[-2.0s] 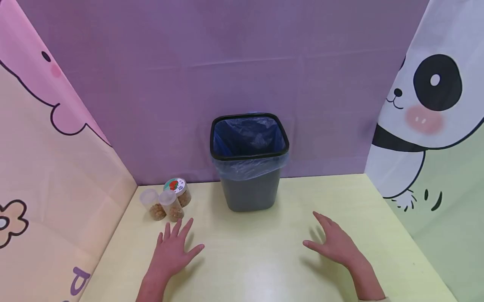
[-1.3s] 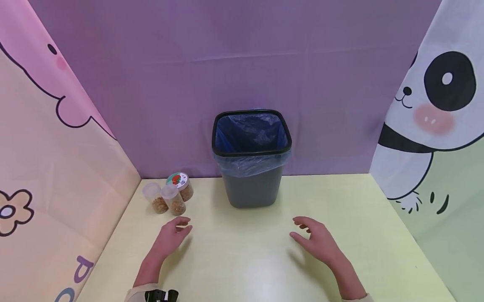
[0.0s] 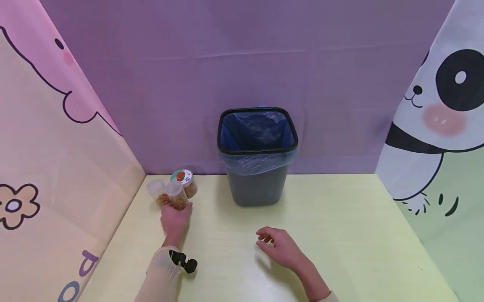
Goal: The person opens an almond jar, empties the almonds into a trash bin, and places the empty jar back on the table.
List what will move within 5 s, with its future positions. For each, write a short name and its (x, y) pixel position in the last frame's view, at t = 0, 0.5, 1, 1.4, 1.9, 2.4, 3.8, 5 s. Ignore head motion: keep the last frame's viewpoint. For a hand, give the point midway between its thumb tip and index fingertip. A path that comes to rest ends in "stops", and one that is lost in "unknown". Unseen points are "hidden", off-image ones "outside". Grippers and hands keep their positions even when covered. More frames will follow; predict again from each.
tall clear plastic almond jar: (178, 198) (178, 197) (182, 199) (189, 200) (201, 207) (207, 217) (232, 223) (250, 223)
translucent plastic jar lid: (174, 188) (175, 188) (180, 188) (189, 190) (203, 196) (212, 206) (244, 215) (266, 216)
left hand: (178, 202) (177, 202) (180, 201) (187, 202) (197, 207) (203, 217) (224, 224) (238, 225)
right hand: (250, 236) (234, 240) (230, 241) (239, 241) (251, 235) (257, 228) (263, 215) (261, 216)

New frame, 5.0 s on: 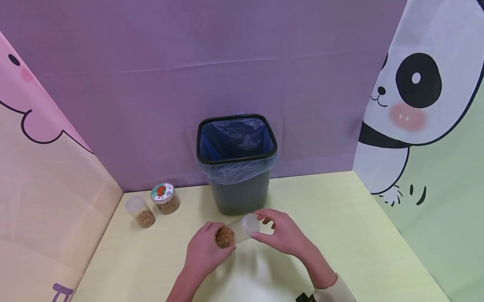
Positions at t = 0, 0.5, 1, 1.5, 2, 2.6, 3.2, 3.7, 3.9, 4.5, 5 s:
tall clear plastic almond jar: (236, 232) (240, 227) (241, 222) (244, 215) (241, 208) (242, 211) (240, 215) stops
translucent plastic jar lid: (251, 223) (256, 220) (260, 215) (263, 206) (260, 199) (259, 202) (257, 206) stops
left hand: (224, 235) (229, 229) (229, 223) (226, 217) (224, 213) (225, 216) (223, 218) stops
right hand: (246, 223) (248, 222) (253, 215) (255, 206) (252, 198) (250, 201) (253, 206) (251, 207) (250, 208) (253, 203) (250, 210)

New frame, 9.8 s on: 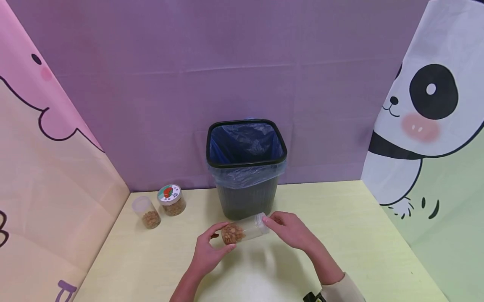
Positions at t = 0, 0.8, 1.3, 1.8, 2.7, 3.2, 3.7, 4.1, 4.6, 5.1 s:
tall clear plastic almond jar: (244, 229) (245, 232) (244, 233) (243, 232) (244, 238) (245, 239) (247, 242) stops
translucent plastic jar lid: (262, 222) (264, 225) (269, 225) (277, 218) (307, 204) (317, 198) (322, 198) (325, 198) (324, 199) (323, 201)
left hand: (226, 231) (229, 234) (228, 235) (226, 235) (228, 239) (229, 241) stops
right hand: (258, 220) (254, 224) (260, 223) (269, 217) (298, 203) (308, 197) (313, 196) (316, 196) (315, 198) (314, 200)

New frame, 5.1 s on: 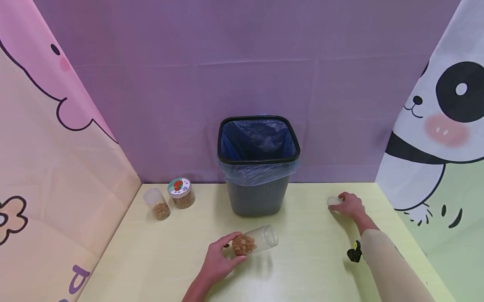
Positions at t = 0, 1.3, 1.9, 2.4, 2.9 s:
tall clear plastic almond jar: (255, 241) (256, 240) (258, 240) (259, 238) (248, 227)
left hand: (238, 242) (238, 241) (241, 241) (242, 239) (230, 227)
right hand: (325, 200) (301, 150) (285, 140) stops

